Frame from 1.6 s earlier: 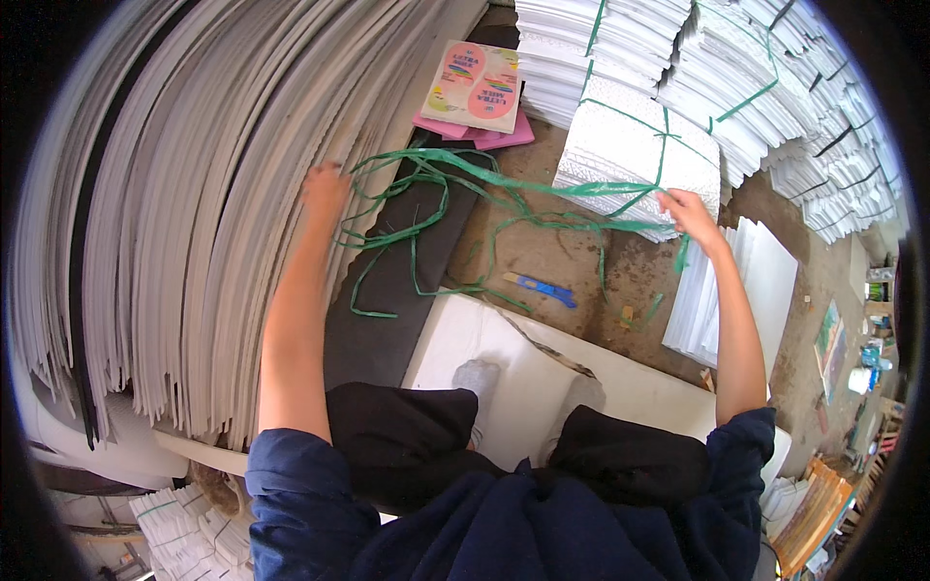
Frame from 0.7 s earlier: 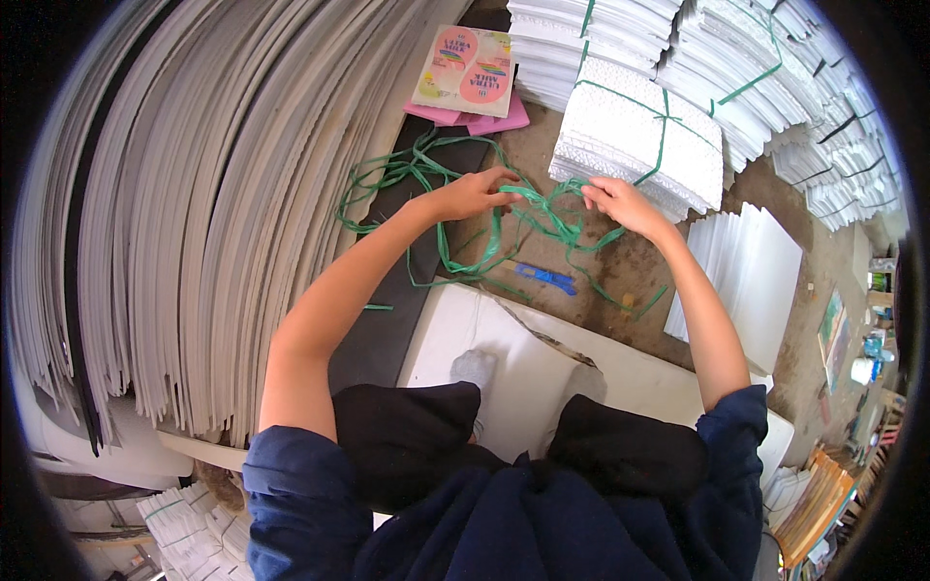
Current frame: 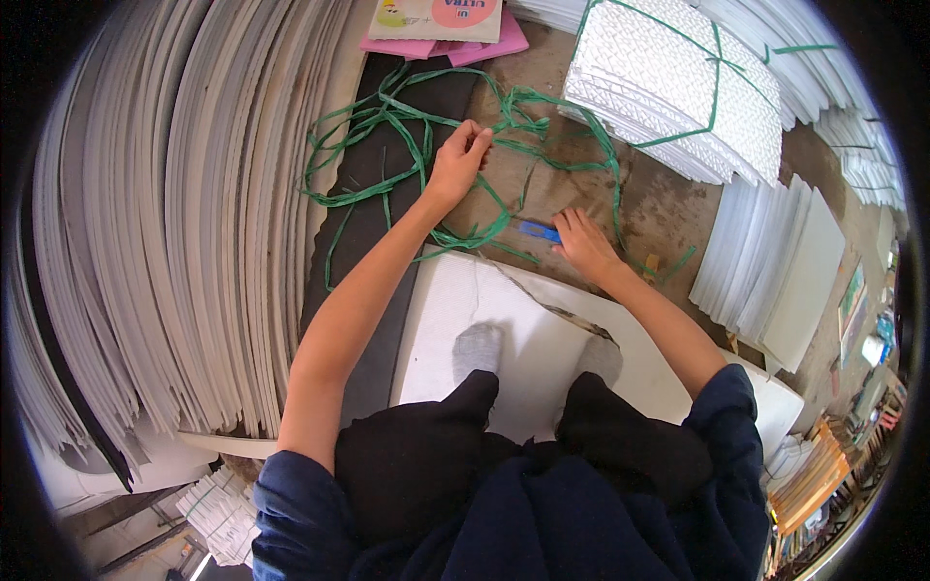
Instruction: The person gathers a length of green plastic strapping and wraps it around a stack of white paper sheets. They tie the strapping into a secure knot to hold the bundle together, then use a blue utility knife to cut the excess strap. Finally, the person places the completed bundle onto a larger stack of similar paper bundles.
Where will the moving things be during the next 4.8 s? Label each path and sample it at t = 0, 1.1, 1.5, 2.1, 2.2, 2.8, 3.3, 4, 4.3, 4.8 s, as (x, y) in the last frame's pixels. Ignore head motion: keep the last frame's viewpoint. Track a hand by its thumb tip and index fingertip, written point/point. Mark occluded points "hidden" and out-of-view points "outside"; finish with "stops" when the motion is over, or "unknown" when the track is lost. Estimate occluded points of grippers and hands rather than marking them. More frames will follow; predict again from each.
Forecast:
green plastic strapping: (421, 145) (388, 148) (386, 144) (396, 138) (399, 137) (401, 134) (397, 139) (391, 148) (392, 149) (403, 143)
blue utility knife: (543, 232) (600, 199) (622, 161) (589, 165) (589, 164) (602, 182) (588, 177) stops
left hand: (489, 134)/(490, 148) (549, 125)/(556, 128) (554, 128)/(561, 141) (549, 139)/(548, 146) (555, 142)/(557, 151) (512, 138)/(519, 157) (558, 142)/(562, 136) (595, 159)/(583, 155) (588, 149)/(584, 155) (578, 133)/(581, 132)
right hand: (558, 247)/(557, 222) (607, 166)/(570, 123) (617, 174)/(593, 135) (583, 177)/(610, 171) (581, 173)/(609, 173) (599, 189)/(617, 192) (595, 159)/(588, 155) (620, 143)/(615, 116) (656, 129)/(655, 104) (626, 138)/(606, 121)

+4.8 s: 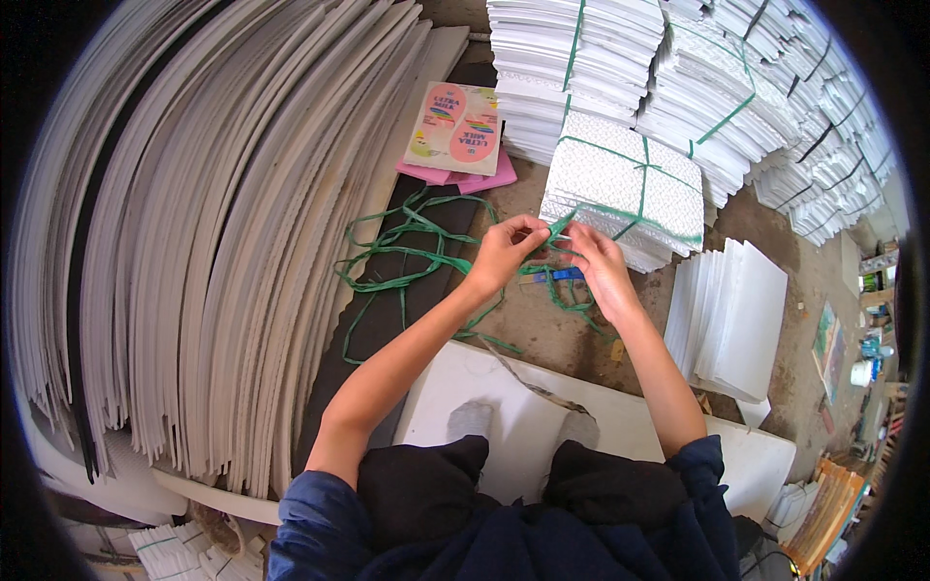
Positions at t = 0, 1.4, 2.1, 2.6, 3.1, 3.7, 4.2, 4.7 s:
green plastic strapping: (432, 237) (448, 241) (463, 275) (482, 266) (453, 254) (485, 255) (476, 244) (473, 253)
left hand: (545, 232)/(548, 233) (554, 248)/(558, 253) (412, 268)/(411, 257) (468, 286)/(469, 260) (498, 314)/(491, 305) (392, 230)/(397, 233) (521, 292)/(521, 288) (547, 296)/(550, 304)
right hand: (575, 231)/(565, 225) (566, 246)/(577, 226) (639, 299)/(639, 275) (599, 298)/(605, 271) (523, 304)/(517, 277) (653, 301)/(647, 307) (574, 289)/(567, 266) (554, 295)/(553, 289)

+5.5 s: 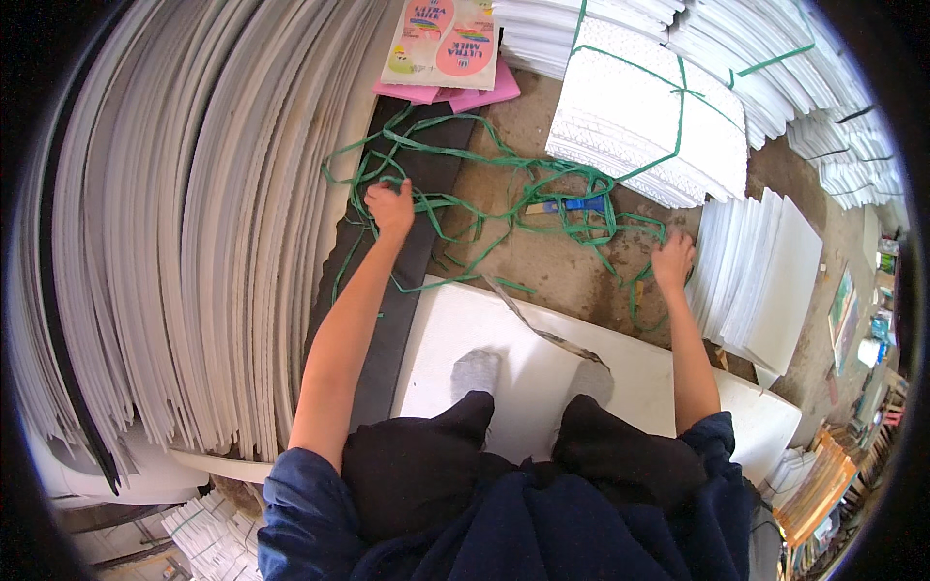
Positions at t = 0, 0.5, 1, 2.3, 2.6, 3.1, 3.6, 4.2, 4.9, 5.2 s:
green plastic strapping: (480, 196) (471, 171) (454, 173) (456, 188) (462, 156) (423, 160) (393, 167) (454, 168) (446, 189) (420, 188)
left hand: (405, 182)/(381, 186) (504, 219)/(505, 204) (488, 191)/(491, 193) (517, 234)/(507, 227) (404, 159)/(396, 168) (551, 224)/(569, 201) (477, 194)/(469, 165) (383, 183)/(377, 171) (419, 206)/(414, 196) (580, 231)/(573, 236)
right hand: (662, 246)/(675, 229) (560, 243)/(555, 222) (568, 215)/(562, 224) (546, 234)/(549, 244) (612, 219)/(610, 233) (560, 238)/(564, 237) (592, 237)/(597, 243) (648, 243)/(651, 245) (623, 232)/(624, 243) (588, 232)/(589, 238)

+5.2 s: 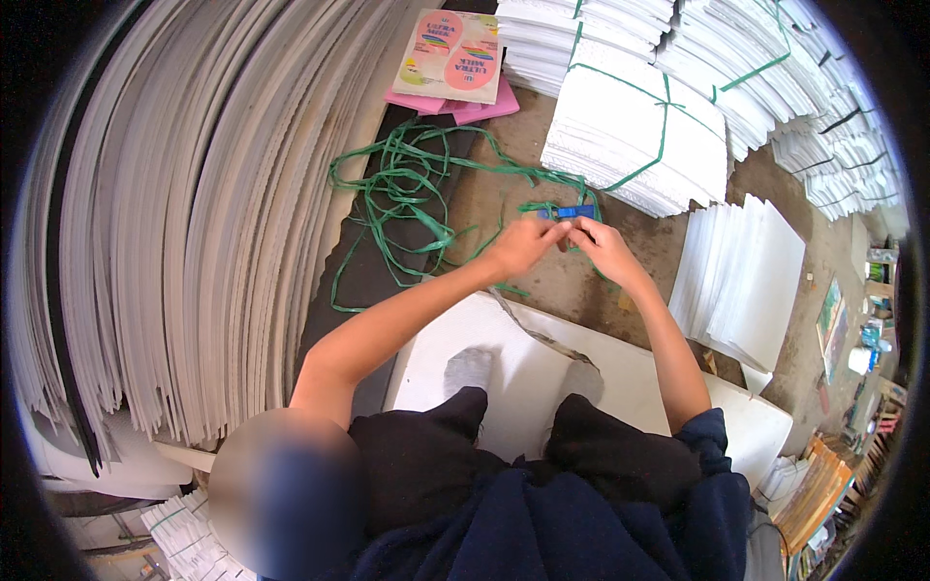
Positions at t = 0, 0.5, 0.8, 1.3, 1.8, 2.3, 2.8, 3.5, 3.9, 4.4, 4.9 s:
left hand: (563, 229)/(558, 236) (514, 198)/(501, 215) (506, 174)/(504, 201) (541, 230)/(537, 224) (547, 200)/(552, 209) (553, 224)/(554, 217) (553, 219)/(550, 222) (553, 232)/(545, 237) (561, 220)/(558, 212) stops
right hand: (572, 231)/(573, 237) (571, 218)/(576, 190) (557, 236)/(551, 231) (567, 231)/(575, 240) (573, 221)/(585, 229) (567, 222)/(574, 223) (567, 222)/(573, 199) (563, 231)/(573, 211) (574, 212)/(591, 185) (574, 219)/(590, 195) (571, 220)/(587, 196)

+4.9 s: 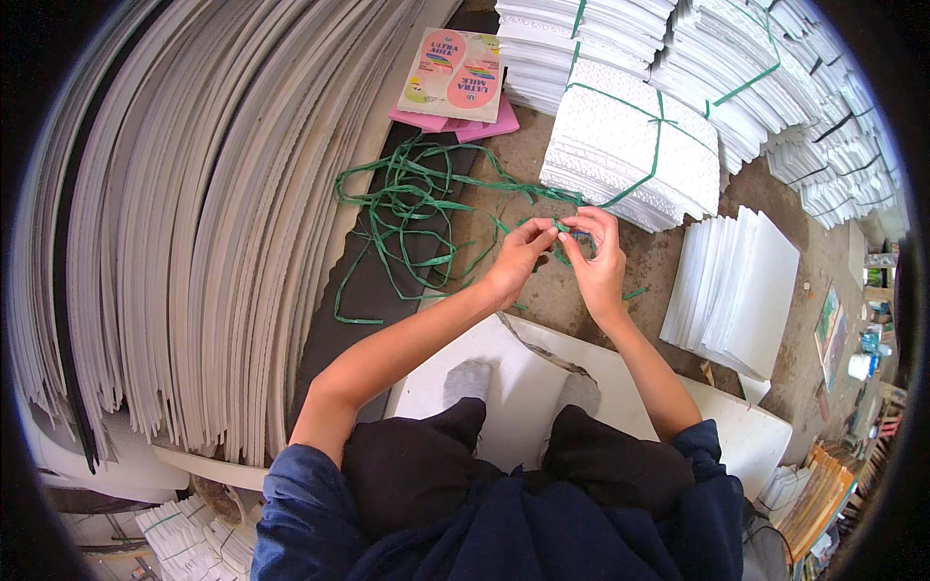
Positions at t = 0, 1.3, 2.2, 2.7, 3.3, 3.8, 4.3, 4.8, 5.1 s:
green plastic strapping: (414, 199) (419, 199) (407, 206) (411, 204) (424, 210) (430, 197) (429, 191) stops
left hand: (556, 229)/(560, 231) (544, 230)/(535, 236) (529, 246)/(528, 249) (529, 235)/(534, 234) (519, 271)/(524, 282) (546, 263)/(543, 269) (515, 212)/(540, 216) (558, 266)/(562, 279) (556, 281)/(557, 294)
right hand: (568, 234)/(583, 212) (582, 228)/(606, 219) (631, 213)/(610, 215) (548, 269)/(568, 252) (689, 215)/(686, 209) (594, 230)/(580, 229) (569, 265)/(558, 255) (581, 233)/(557, 235) (569, 240)/(552, 233)

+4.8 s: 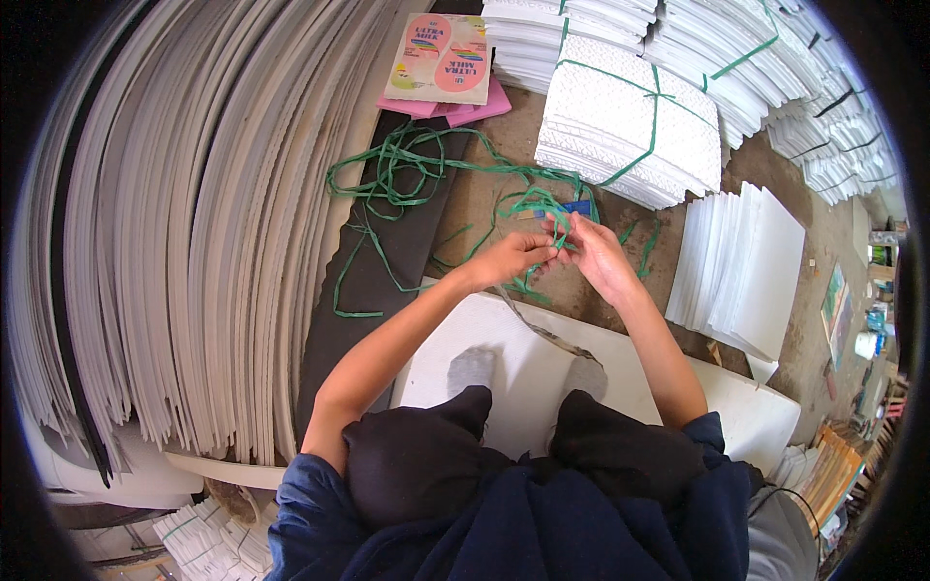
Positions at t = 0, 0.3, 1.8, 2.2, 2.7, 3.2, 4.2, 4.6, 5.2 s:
green plastic strapping: (421, 174) (418, 176) (454, 223) (464, 196) (483, 236) (469, 224) (443, 222) (456, 227) (470, 224)
left hand: (558, 249)/(563, 263) (556, 265)/(558, 279) (513, 275)/(518, 260) (485, 229)/(480, 220) (453, 222)/(457, 200) (532, 260)/(529, 249) (503, 256)/(512, 237) (529, 274)/(532, 260) (443, 211)/(432, 226)
right hand: (580, 214)/(555, 217) (568, 223)/(550, 216) (557, 295)/(558, 286) (620, 255)/(613, 258) (647, 279)/(663, 265) (570, 279)/(572, 265) (589, 263)/(590, 239) (553, 275)/(544, 255) (642, 237)/(644, 246)

